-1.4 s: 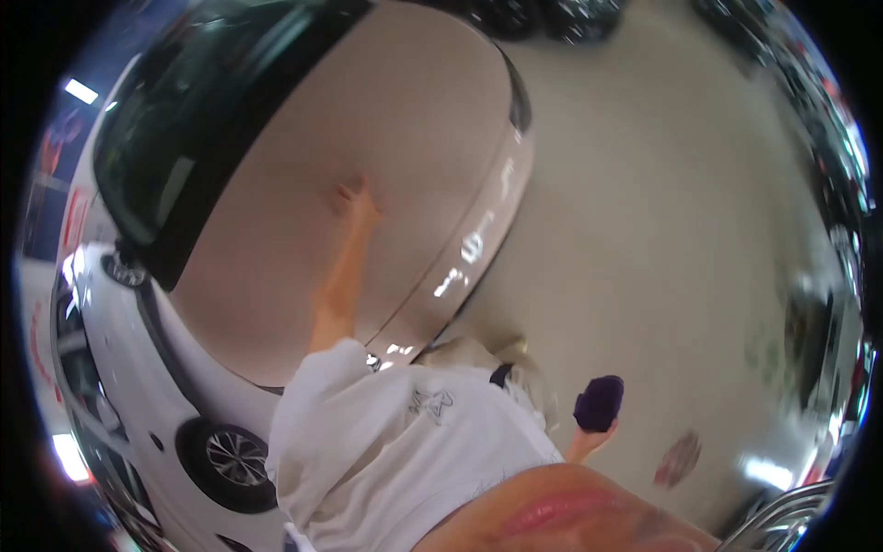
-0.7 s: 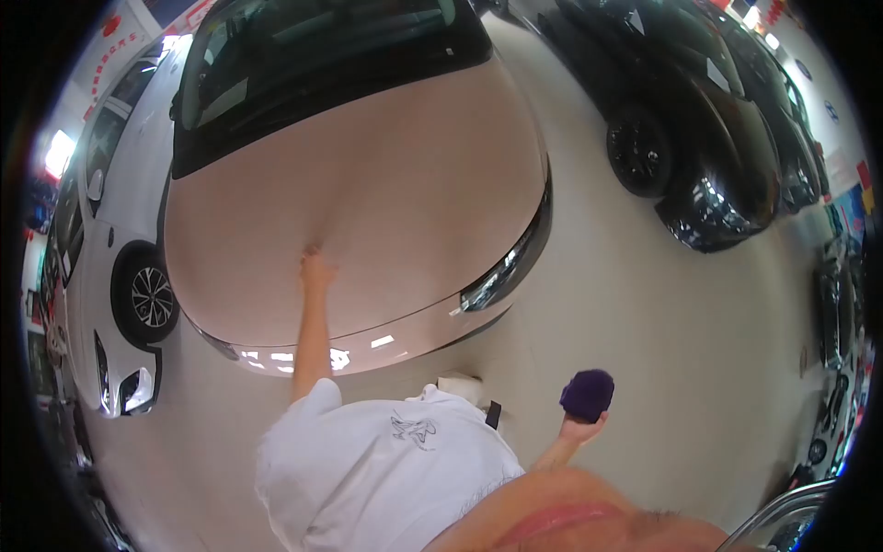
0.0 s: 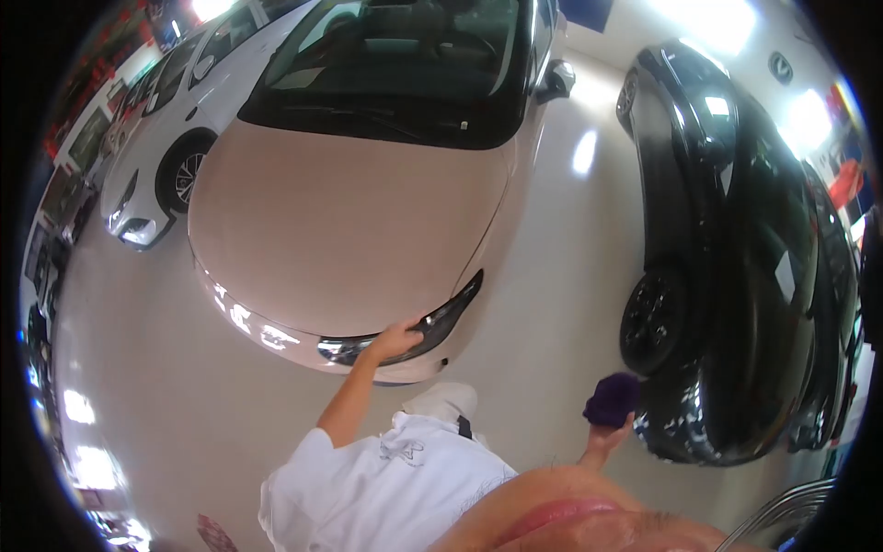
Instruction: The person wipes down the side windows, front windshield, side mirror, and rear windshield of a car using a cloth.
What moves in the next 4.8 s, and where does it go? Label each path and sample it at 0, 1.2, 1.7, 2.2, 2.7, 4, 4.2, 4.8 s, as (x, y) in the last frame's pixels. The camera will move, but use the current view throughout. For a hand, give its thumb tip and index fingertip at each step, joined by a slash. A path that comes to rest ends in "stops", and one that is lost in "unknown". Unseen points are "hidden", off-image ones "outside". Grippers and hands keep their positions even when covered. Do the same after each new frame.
purple cloth: (613, 399) (639, 123) (608, 50) (570, 21) outside (465, 12) outside (479, 70)
left hand: (414, 327)/(412, 311) (701, 58)/(695, 29) (585, 20)/(590, 20) (581, 7)/(576, 4) (548, 22)/(521, 15) (505, 113)/(495, 111) (501, 129)/(490, 122) (501, 136)/(493, 130)
right hand: (630, 414)/(624, 394) (656, 122)/(641, 115) (597, 43)/(581, 37) (557, 9)/(542, 6) outside (472, 17)/(463, 11) outside (486, 86)/(470, 76)

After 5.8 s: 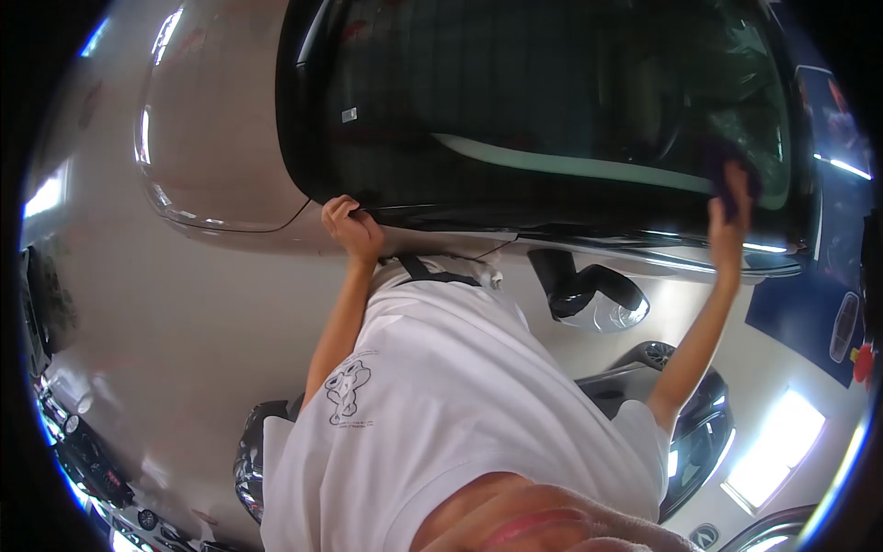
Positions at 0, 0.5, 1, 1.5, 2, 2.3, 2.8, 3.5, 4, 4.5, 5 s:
purple cloth: (727, 174) (630, 28) (403, 101) (696, 166) (614, 185) (610, 191) (591, 177) (527, 216) (527, 217) (527, 211) (541, 200)
left hand: (357, 212)/(354, 203) (361, 212)/(360, 202) (362, 214)/(364, 205) (361, 211)/(363, 204) (362, 212)/(365, 203) (363, 212)/(366, 203) (386, 193)/(384, 192) (493, 196)/(490, 181) (493, 200)/(491, 192) (480, 199)/(478, 198) (348, 293)/(341, 296)
right hand: (719, 196)/(731, 162) (583, 18)/outside (390, 146)/(384, 99) (695, 205)/(693, 158) (682, 195)/(651, 166) (666, 198)/(632, 169) (643, 207)/(612, 158) (575, 226)/(525, 190) (573, 225)/(526, 190) (571, 232)/(525, 193) (593, 231)/(555, 183)

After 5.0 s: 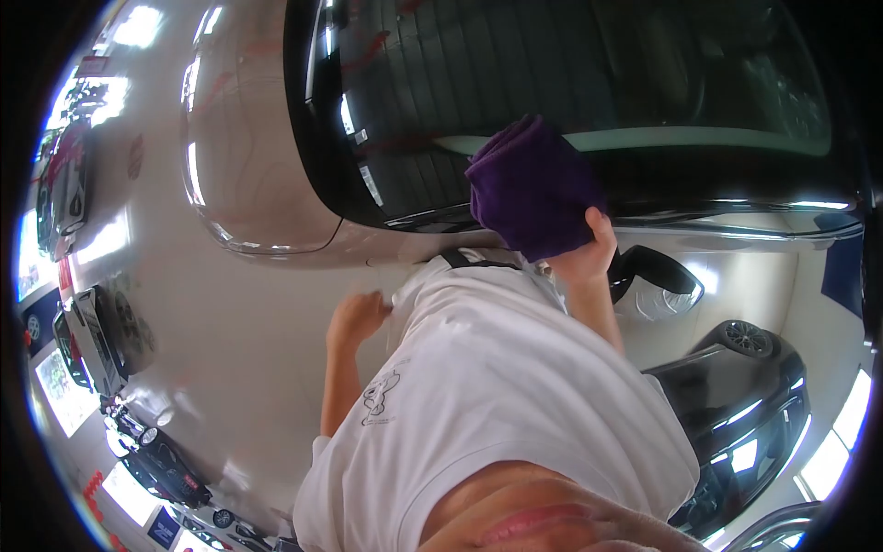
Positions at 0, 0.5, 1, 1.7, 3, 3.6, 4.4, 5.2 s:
purple cloth: (534, 188) (479, 213) (485, 225) (473, 224) (541, 222) (519, 238) (506, 275) (843, 240)
left hand: (387, 300)/(383, 303) (433, 218)/(409, 165) (454, 223)/(439, 181) (444, 223)/(433, 211) (516, 206)/(505, 191) (471, 243)/(464, 231) (498, 220)/(497, 153) (263, 188)/(264, 185)
right hand: (594, 212)/(549, 166) (504, 259)/(479, 202) (506, 247)/(488, 207) (520, 227)/(518, 211) (583, 225)/(586, 207) (559, 254)/(562, 225) (549, 305)/(489, 226) (860, 219)/(859, 229)

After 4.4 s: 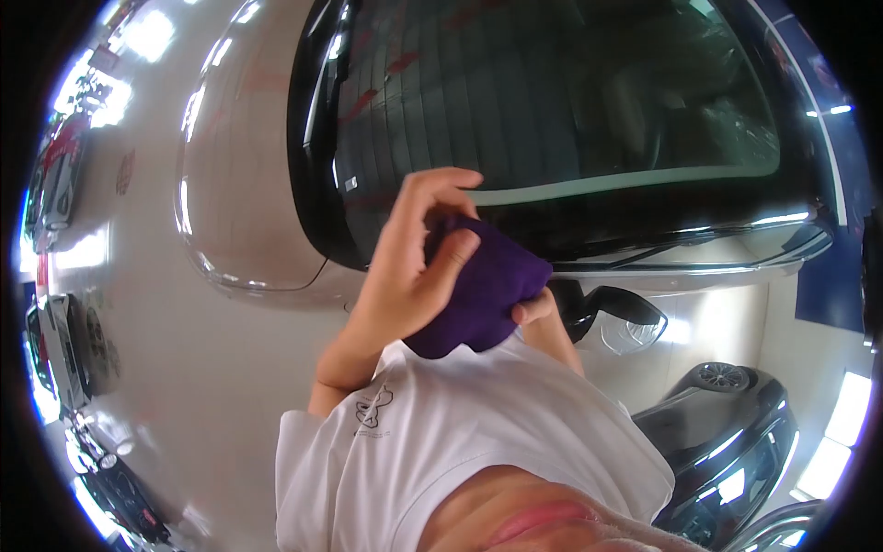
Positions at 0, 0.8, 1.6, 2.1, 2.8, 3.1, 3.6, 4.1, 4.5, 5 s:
purple cloth: (480, 287) (800, 244) outside (396, 68) (747, 78) (465, 12) outside (773, 83) outside (393, 74)
left hand: (475, 234)/(476, 181) (257, 220)/(257, 218) (263, 208)/(257, 205) (261, 211)/(255, 205) (263, 211)/(257, 205) (262, 211)/(255, 206) (264, 214)/(257, 206) (260, 155)/(251, 156) (260, 135)/(247, 142) (260, 135)/(248, 142)
right hand: (518, 320)/(465, 254) (814, 219)/(816, 230) (416, 7)/(428, 2) (364, 89)/(382, 78) (712, 30)/(724, 45) (425, 19)/(437, 16) outside/(620, 0) (746, 50)/(761, 70) outside (370, 111)/(377, 94)

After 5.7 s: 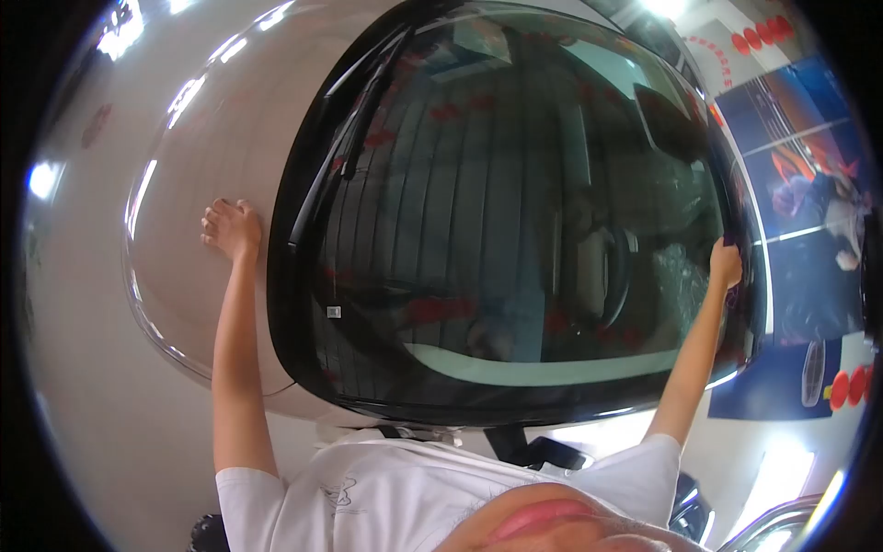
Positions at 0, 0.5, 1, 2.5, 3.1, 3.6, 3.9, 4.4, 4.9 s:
purple cloth: (733, 265) (546, 92) (404, 137) (575, 119) (574, 151) (731, 339) (731, 326) (591, 217) (518, 269)
right hand: (720, 232)/(727, 245) (499, 83)/(516, 83) (358, 150)/(378, 145) (534, 100)/(547, 106) (558, 148)/(567, 151) (731, 298)/(733, 310) (726, 290)/(728, 303) (552, 204)/(565, 202) (510, 293)/(526, 275)

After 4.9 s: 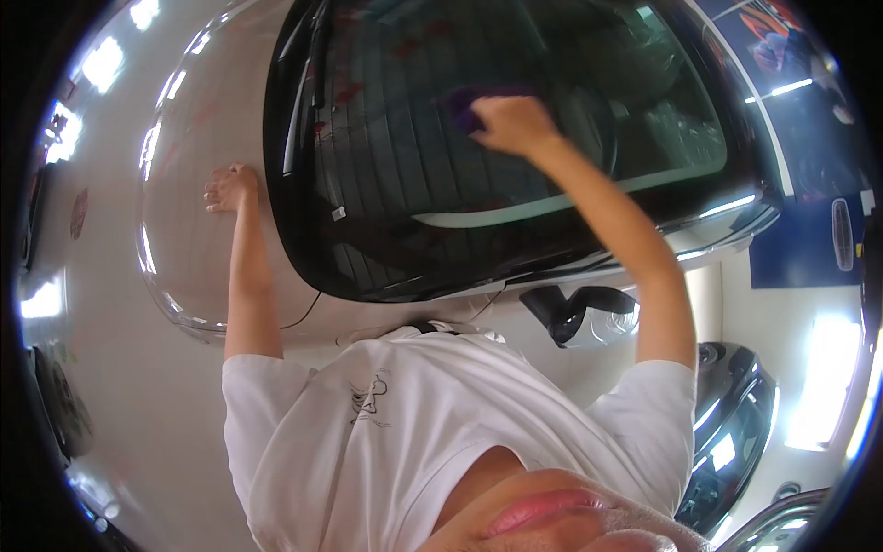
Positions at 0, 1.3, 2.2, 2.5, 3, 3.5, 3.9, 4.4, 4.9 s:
purple cloth: (477, 109) (683, 52) (364, 21) outside (681, 18) outside (354, 29) outside outside
left hand: (232, 167)/(213, 176) (233, 170)/(216, 177) (232, 174)/(218, 180) (231, 174)/(217, 180) (227, 185)/(215, 188) (226, 186)/(214, 188) (230, 178)/(215, 182) (229, 178)/(216, 184) (226, 184)/(213, 189)
right hand: (479, 131)/(487, 112) (657, 29)/(673, 43) (332, 31)/(339, 27) outside (660, 5)/(668, 12) outside (323, 37)/(329, 30) outside outside

